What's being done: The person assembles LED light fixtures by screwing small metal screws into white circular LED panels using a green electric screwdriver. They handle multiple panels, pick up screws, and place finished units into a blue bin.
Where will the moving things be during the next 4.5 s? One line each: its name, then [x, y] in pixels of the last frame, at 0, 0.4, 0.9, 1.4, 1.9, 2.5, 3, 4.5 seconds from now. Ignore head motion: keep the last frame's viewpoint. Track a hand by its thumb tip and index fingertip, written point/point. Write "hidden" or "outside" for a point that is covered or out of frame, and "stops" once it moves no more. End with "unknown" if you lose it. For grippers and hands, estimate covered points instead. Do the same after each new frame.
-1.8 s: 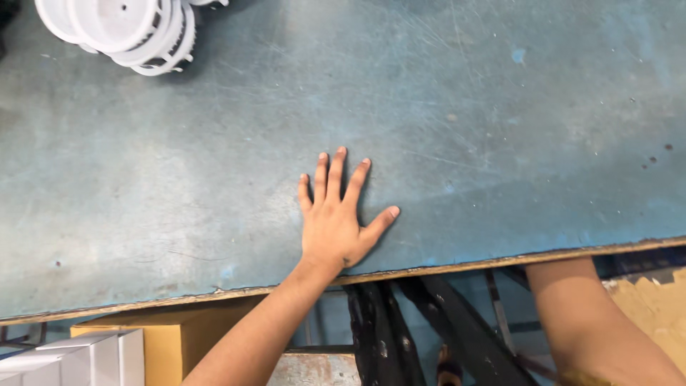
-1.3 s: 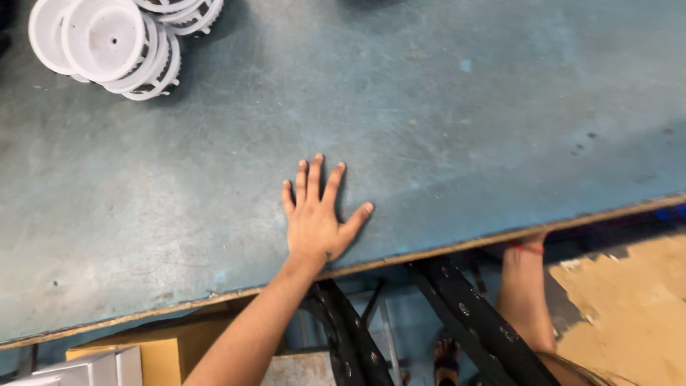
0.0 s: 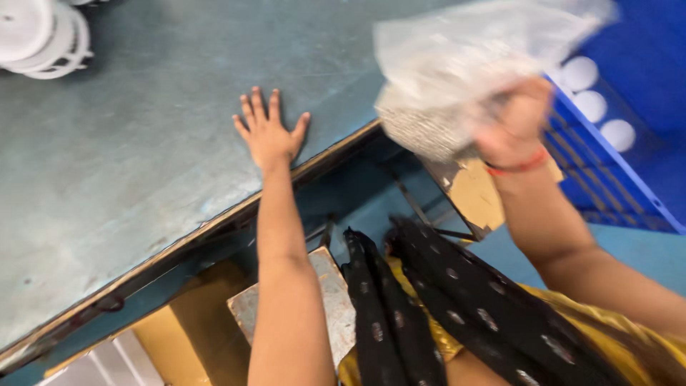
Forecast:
clear plastic bag of screws: [461, 77] [344, 22] outside stops
left hand: [309, 117]/[275, 91] [312, 119]/[279, 93] [312, 124]/[280, 98] [306, 130]/[283, 110] [309, 134]/[285, 118] [311, 134]/[287, 118] [312, 130]/[288, 113] outside
right hand: [512, 70]/[504, 64] [386, 6]/outside [452, 16]/[429, 21] outside outside outside outside [464, 23]/[470, 19]

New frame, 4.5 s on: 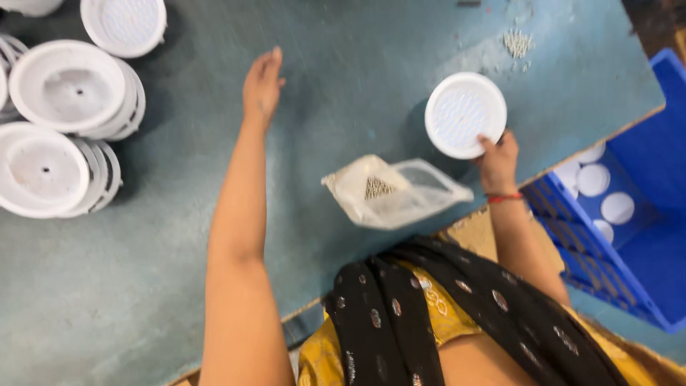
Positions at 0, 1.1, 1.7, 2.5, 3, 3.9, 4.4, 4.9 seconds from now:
white round LED panel: [465, 115] [440, 140] [452, 128] [394, 143] [362, 102] [367, 98] stops
white round LED panel: [123, 19] [123, 19] [123, 19] [227, 67] [288, 93] [282, 89] stops
stack of white LED panels: hidden outside [369, 30] stops
left hand: [277, 51]/[270, 52] [338, 27]/[339, 24] [248, 15]/outside [277, 103]/[249, 83] [303, 114]/[302, 97] [304, 240]/[297, 226] [322, 248]/[302, 228] [310, 237]/[287, 217]
right hand: [481, 134]/[486, 128] [464, 150]/[468, 148] [476, 141]/[479, 137] [416, 163]/[415, 160] [372, 118]/[371, 113] [442, 264]/[431, 277] [518, 320]/[522, 331] [522, 123]/[528, 125]

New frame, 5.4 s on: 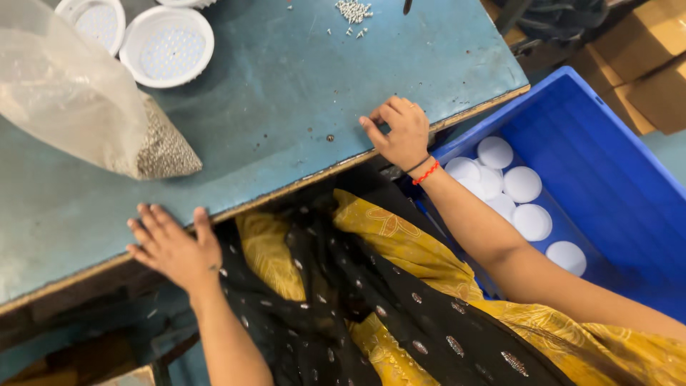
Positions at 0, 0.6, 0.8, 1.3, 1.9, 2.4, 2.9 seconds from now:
pile of small white screws: [353, 11] [353, 11] [353, 11] outside outside outside hidden
left hand: [198, 209]/[152, 207] [203, 204]/[161, 202] [215, 199]/[161, 207] [318, 141]/[279, 125] [349, 9]/outside [359, 34]/[323, 14] [208, 163]/[145, 173]
right hand: [362, 119]/[375, 123] [372, 76]/[384, 49] [354, 63]/[380, 10] [312, 45]/outside [332, 28]/outside [360, 20]/outside unknown

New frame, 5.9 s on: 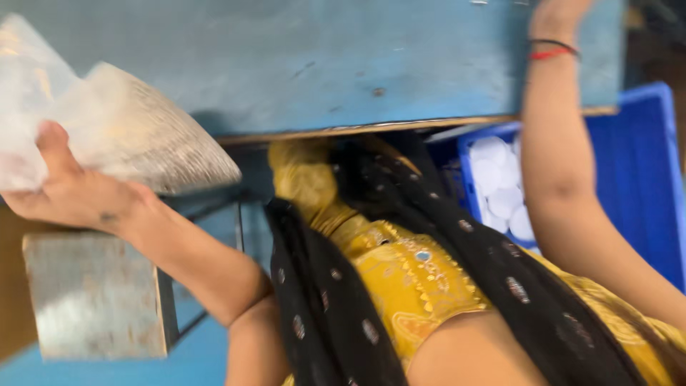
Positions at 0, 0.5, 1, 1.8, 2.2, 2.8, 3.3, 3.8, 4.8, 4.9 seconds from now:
clear plastic bag of screws: [113, 129] [205, 215] hidden hidden hidden hidden hidden hidden hidden hidden
white round LED panel: outside outside outside outside [346, 38] [361, 57] [372, 60] [376, 55] [374, 60] [374, 61]
left hand: [63, 136]/[23, 135] [157, 215]/[147, 215] [193, 84]/[188, 75] [294, 179]/[290, 173] [296, 81]/[271, 56] [316, 87]/[304, 58] [322, 80]/[320, 42] [333, 76]/[326, 39] [338, 68]/[335, 28] [338, 68]/[335, 28]

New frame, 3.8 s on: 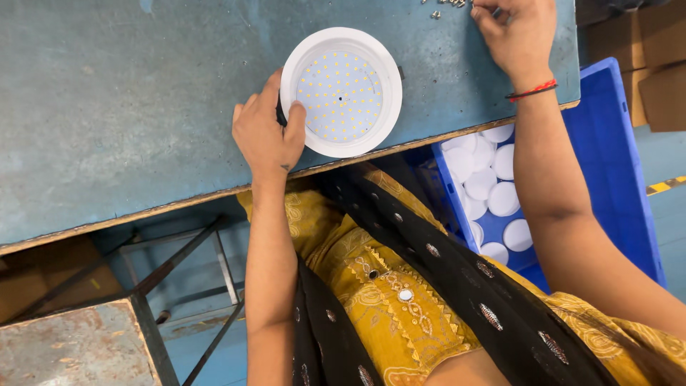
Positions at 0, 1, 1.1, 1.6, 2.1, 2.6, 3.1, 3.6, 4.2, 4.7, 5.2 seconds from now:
small metal screw: [472, 5] hidden hidden [371, 70] [372, 70] [369, 69] [368, 68] [366, 74] [345, 57] [342, 70] [339, 81]
left hand: [297, 105]/[283, 70] [300, 96]/[290, 57] [300, 96]/[291, 57] [300, 96]/[288, 55] [298, 96]/[288, 55] [296, 95]/[287, 55] [297, 96]/[287, 55] [298, 99]/[286, 58] [344, 68]/[340, 49] [317, 71]/[321, 62] [329, 68]/[334, 62]
right hand: [482, 18]/[481, 8] [374, 71]/[374, 68] [374, 70]/[371, 67] [370, 65]/[367, 61] [371, 66]/[365, 62] [367, 61]/[363, 57] [370, 62]/[364, 57] [377, 75]/[369, 68] [362, 79]/[362, 62] outside outside

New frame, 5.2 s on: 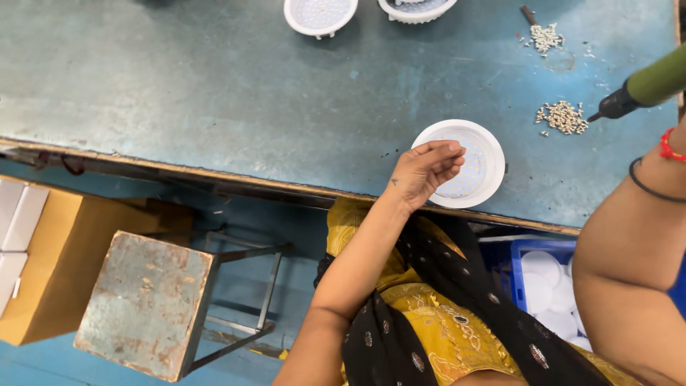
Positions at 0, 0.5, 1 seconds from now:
green electric screwdriver: [646, 86] [596, 116] [637, 150]
small metal screw: [455, 155] [450, 162] [464, 172]
left hand: [450, 146]/[454, 145] [442, 167]/[437, 156] [456, 175]/[450, 164]
right hand: [645, 45]/[652, 42] [634, 78]/[629, 88] [614, 140]/[610, 123]

